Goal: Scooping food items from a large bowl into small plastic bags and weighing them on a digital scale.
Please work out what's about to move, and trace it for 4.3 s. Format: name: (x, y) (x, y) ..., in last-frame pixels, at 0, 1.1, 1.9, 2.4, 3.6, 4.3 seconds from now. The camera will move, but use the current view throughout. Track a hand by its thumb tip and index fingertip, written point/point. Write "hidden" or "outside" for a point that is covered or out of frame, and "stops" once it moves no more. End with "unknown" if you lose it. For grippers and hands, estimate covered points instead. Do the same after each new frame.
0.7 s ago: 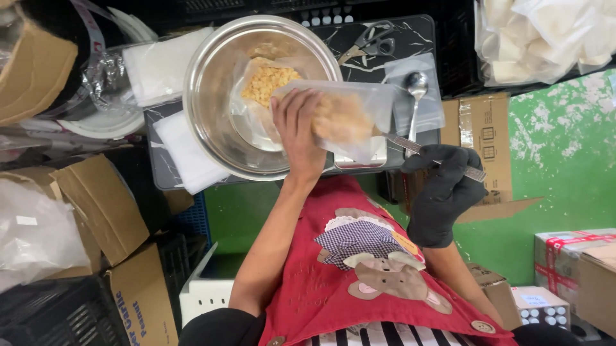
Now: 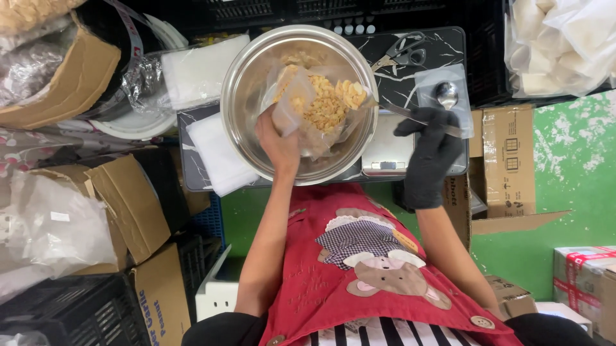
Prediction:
small clear plastic bag of food: (300, 111) (412, 137) (415, 136) (432, 143) (367, 159) (315, 138)
long metal spoon: (404, 112) (510, 133) (519, 139) (496, 142) (420, 139) (397, 116)
left hand: (295, 125)/(279, 106) (401, 166)/(393, 128) (402, 156)/(392, 144) (422, 144)/(408, 150) (371, 132)/(364, 127) (256, 134)/(265, 152)
right hand: (443, 119)/(417, 115) (550, 157)/(525, 139) (560, 160)/(527, 143) (478, 153)/(482, 126) (381, 124)/(392, 115) (372, 118)/(383, 109)

